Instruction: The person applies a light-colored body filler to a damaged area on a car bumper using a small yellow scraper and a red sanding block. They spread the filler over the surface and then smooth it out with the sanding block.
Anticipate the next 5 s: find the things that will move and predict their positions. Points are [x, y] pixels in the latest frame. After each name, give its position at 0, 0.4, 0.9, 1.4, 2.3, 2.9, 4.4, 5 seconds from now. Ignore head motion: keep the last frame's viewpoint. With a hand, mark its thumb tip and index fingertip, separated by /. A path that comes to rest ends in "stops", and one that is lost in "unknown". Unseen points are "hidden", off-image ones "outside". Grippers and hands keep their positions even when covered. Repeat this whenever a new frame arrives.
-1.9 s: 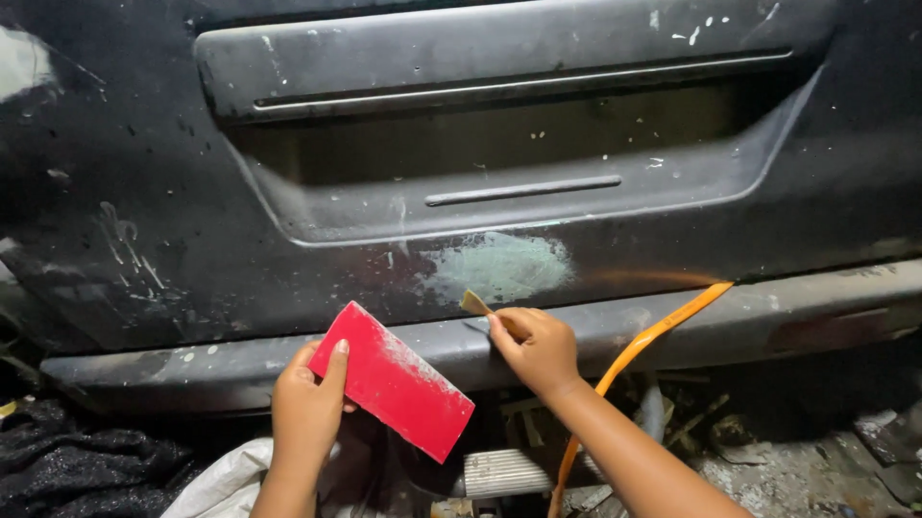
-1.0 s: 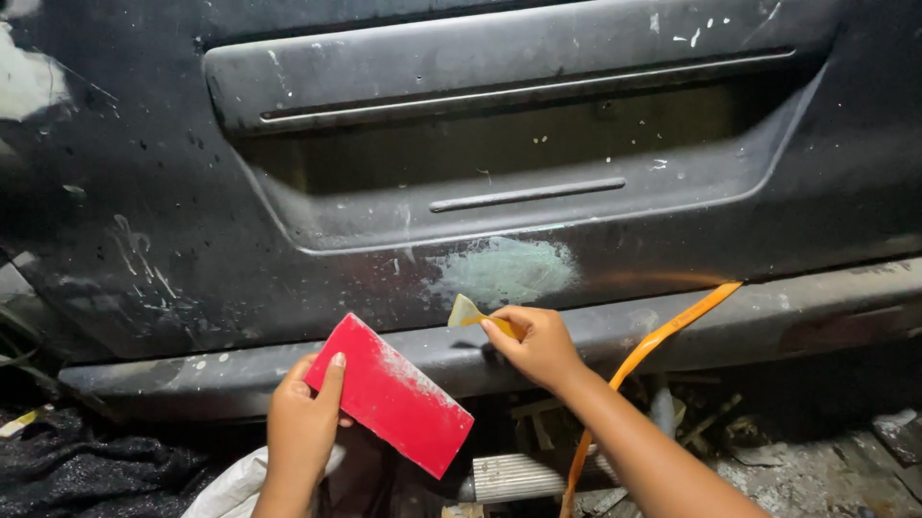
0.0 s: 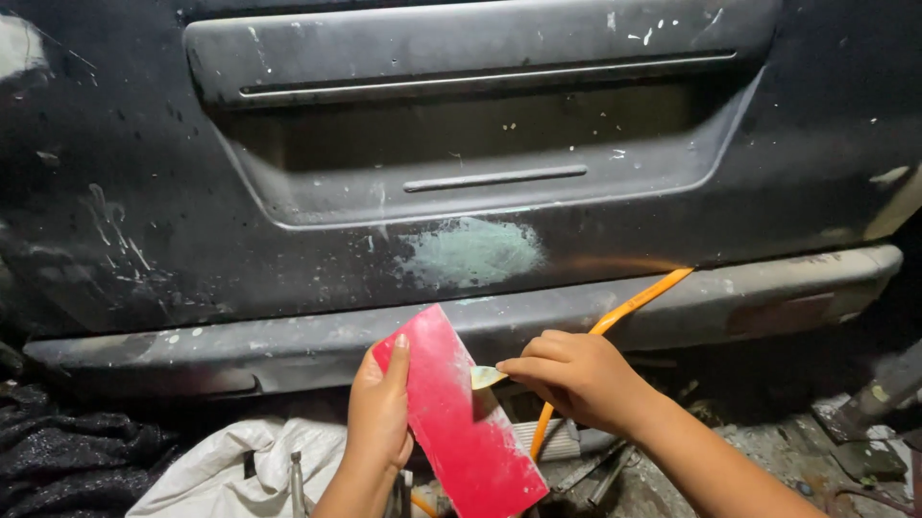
red rectangular spreader: [457, 417] [462, 419] [461, 421] [459, 419] [444, 400] [476, 395] [434, 405] [402, 397]
small yellow scraper: [501, 374] [515, 382] [514, 381] [512, 373] [533, 363] [517, 364] [525, 330] [479, 312]
left hand: [399, 339]/[410, 343] [409, 338]/[419, 344] [409, 341]/[419, 346] [411, 342]/[420, 346] [383, 339]/[393, 345] [424, 350]/[427, 348] [376, 334]/[385, 336] [347, 333]/[361, 344]
right hand: [517, 375]/[502, 370] [536, 382]/[518, 376] [539, 382]/[518, 372] [539, 376]/[516, 367] [540, 369]/[530, 373] [520, 366]/[515, 382] [532, 338]/[524, 327] [485, 326]/[484, 313]

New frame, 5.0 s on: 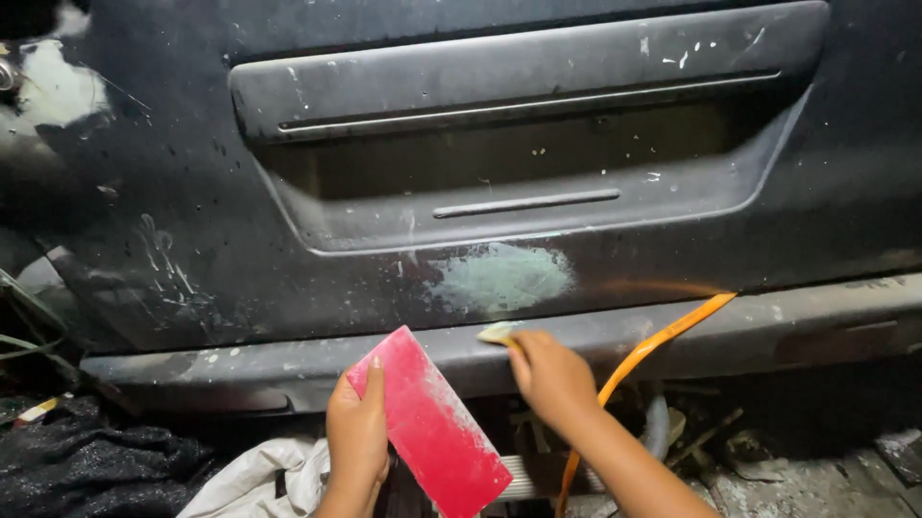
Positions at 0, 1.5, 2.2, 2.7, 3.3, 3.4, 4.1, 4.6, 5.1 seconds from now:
red rectangular spreader: [429, 424] [464, 416] [454, 418] [464, 418] [460, 413] [459, 414] stops
small yellow scraper: [507, 337] [563, 313] [578, 291] [576, 284] [572, 278] [573, 277] [565, 266] [562, 265] [570, 265]
left hand: [375, 359]/[389, 369] [405, 353]/[418, 352] [399, 353]/[410, 354] [410, 353]/[422, 354] stops
right hand: [513, 351]/[512, 338] [575, 321]/[571, 317] [579, 298]/[578, 299] [576, 290]/[574, 298] [574, 289]/[573, 301] [576, 284]/[580, 302] [565, 264]/[608, 293] [577, 270]/[567, 264] [572, 271]/[581, 280]

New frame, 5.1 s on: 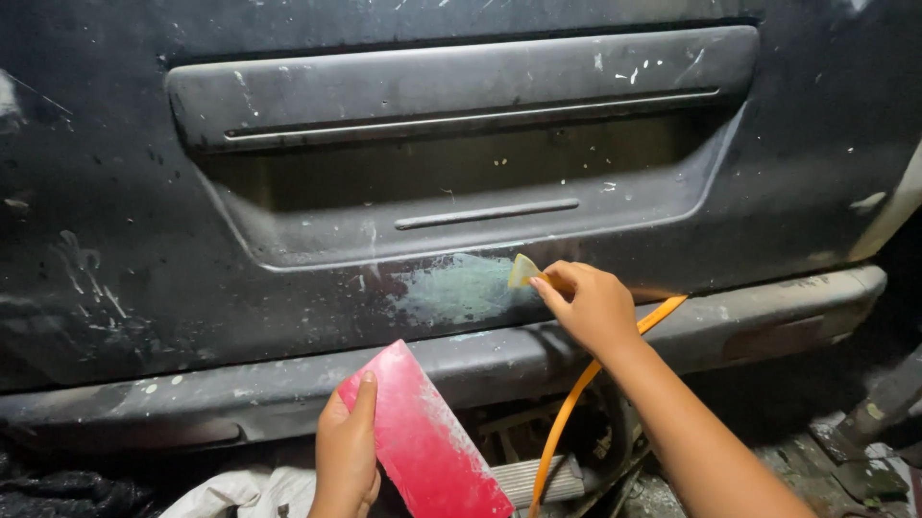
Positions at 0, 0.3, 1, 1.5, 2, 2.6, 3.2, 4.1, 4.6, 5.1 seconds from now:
red rectangular spreader: [424, 442] [414, 443] [414, 445] [418, 449] [419, 450] [419, 455] [413, 460] stops
small yellow scraper: [534, 276] [531, 275] [532, 274] [528, 275] [527, 275] [525, 275] [521, 275] [517, 274] stops
left hand: [367, 375]/[382, 377] [358, 379]/[374, 382] [357, 380]/[374, 385] [362, 383]/[377, 384] [362, 384]/[377, 386] [361, 388]/[375, 390] [356, 392]/[372, 399] stops
right hand: [536, 282]/[546, 290] [531, 278]/[546, 290] [529, 275]/[542, 291] [528, 276]/[541, 299] [526, 277]/[535, 298] [524, 276]/[534, 302] [521, 275]/[533, 306] [516, 276]/[529, 308] stops

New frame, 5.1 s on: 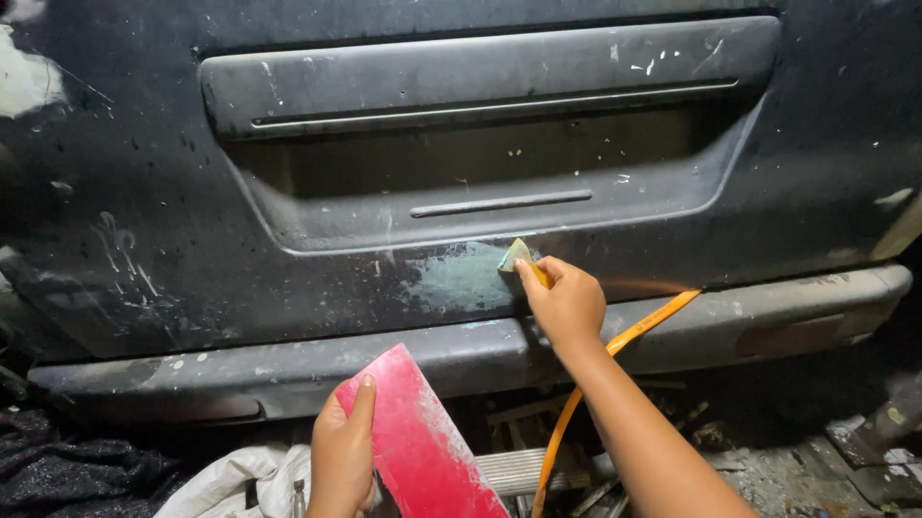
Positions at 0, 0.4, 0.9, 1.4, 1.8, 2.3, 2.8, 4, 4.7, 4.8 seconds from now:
red rectangular spreader: [419, 443] [433, 434] [451, 417] [483, 420] [474, 425] [442, 427] [433, 421] stops
small yellow scraper: [524, 262] [477, 269] [522, 302] [544, 322] [553, 316] [536, 311] [541, 288] [542, 272] stops
left hand: [367, 379]/[382, 382] [375, 367]/[388, 370] [390, 351]/[405, 349] [421, 348]/[434, 351] [415, 357]/[428, 361] [383, 361]/[396, 364] stops
right hand: [522, 263]/[535, 296] [475, 274]/[481, 291] [518, 313]/[523, 329] [553, 312]/[526, 332] [559, 311]/[533, 320] [543, 319]/[543, 332] [540, 293]/[562, 318] [543, 278]/[562, 295] [542, 272]/[559, 287] [542, 273]/[559, 287]

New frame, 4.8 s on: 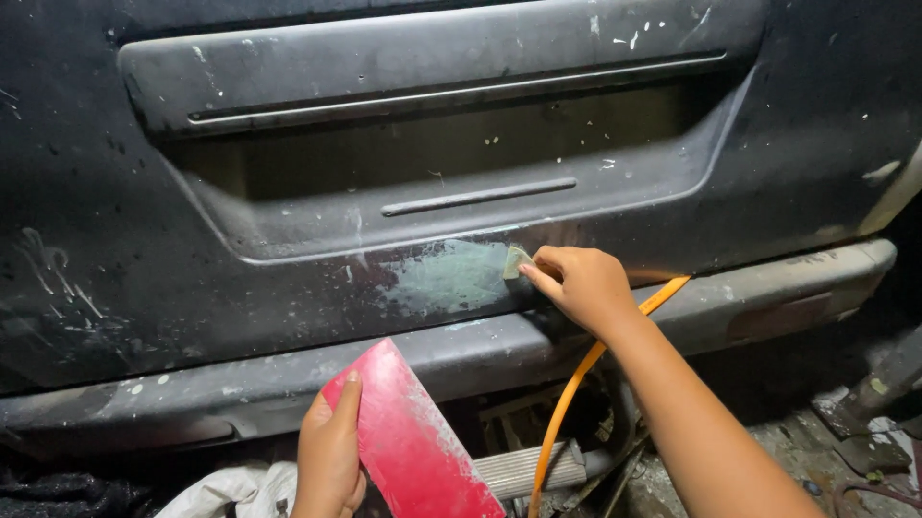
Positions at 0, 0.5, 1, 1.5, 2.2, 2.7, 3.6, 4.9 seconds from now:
small yellow scraper: [523, 263] [524, 263] [524, 262] [525, 263] [526, 264] [528, 265] [585, 235] [536, 266]
right hand: [526, 269]/[545, 283] [524, 265]/[543, 284] [525, 263]/[542, 283] [524, 264]/[541, 284] [526, 266]/[542, 286] [530, 266]/[546, 289] [593, 255]/[576, 221] [541, 268]/[558, 300]

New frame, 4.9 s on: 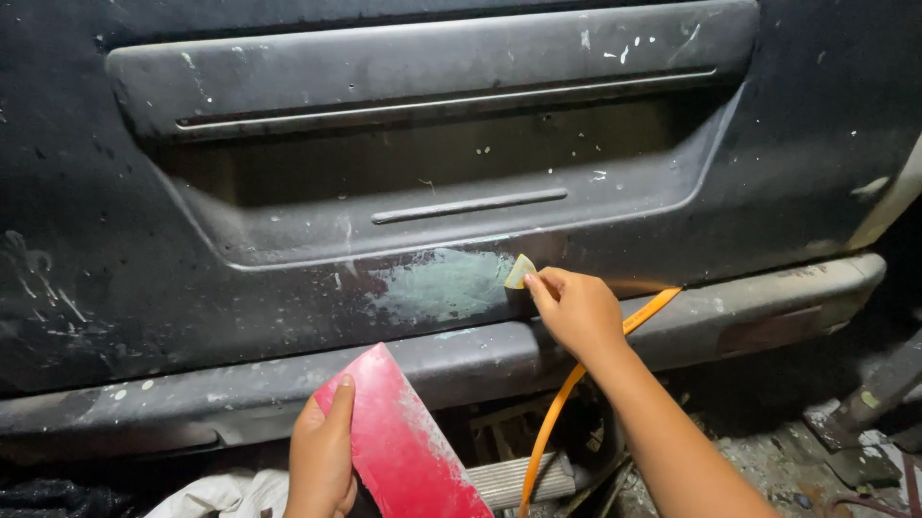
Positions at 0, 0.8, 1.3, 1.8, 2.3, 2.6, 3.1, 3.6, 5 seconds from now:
red rectangular spreader: [402, 443] [405, 448] [403, 451] [401, 454] [400, 455] [399, 455] [399, 456] [414, 449] [453, 420]
small yellow scraper: [527, 276] [523, 275] [521, 275] [519, 273] [516, 273] [514, 272] [513, 272] [510, 271] [501, 269]
left hand: [346, 380]/[363, 382] [348, 384]/[364, 386] [345, 387]/[362, 389] [343, 390]/[359, 392] [341, 391]/[356, 395] [342, 393]/[357, 396] [341, 392]/[357, 397] [354, 384]/[370, 385] [386, 359]/[402, 357]
right hand: [532, 279]/[549, 311] [528, 278]/[530, 306] [526, 277]/[534, 310] [524, 275]/[536, 309] [522, 274]/[534, 308] [521, 274]/[541, 308] [518, 273]/[538, 307] [516, 273]/[539, 304] [506, 273]/[528, 304]

